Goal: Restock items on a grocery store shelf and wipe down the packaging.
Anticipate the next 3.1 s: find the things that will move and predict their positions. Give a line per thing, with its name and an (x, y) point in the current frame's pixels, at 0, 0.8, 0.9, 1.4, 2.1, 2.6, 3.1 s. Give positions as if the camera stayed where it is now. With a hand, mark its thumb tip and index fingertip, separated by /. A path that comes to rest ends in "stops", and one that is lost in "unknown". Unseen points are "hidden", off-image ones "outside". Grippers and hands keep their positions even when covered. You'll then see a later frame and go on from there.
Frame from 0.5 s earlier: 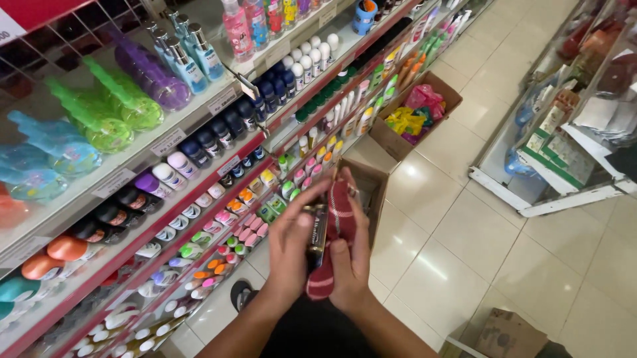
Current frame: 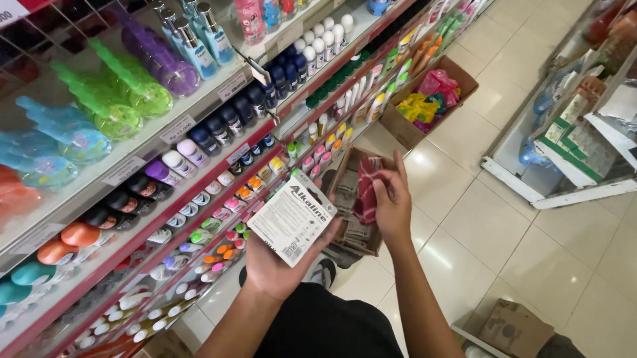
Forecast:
red plaid cloth: (369, 189) (336, 225) (330, 225) (180, 345) hidden hidden hidden
alkaline battery pack: (293, 218) (257, 231) (253, 234) (84, 310) hidden hidden hidden
left hand: (266, 201)/(303, 179) (235, 220)/(266, 199) (230, 224)/(262, 205) (21, 356)/outside unknown
right hand: (377, 181)/(374, 175) (348, 250)/(351, 245) (342, 246)/(348, 238) (157, 315)/(151, 304) unknown

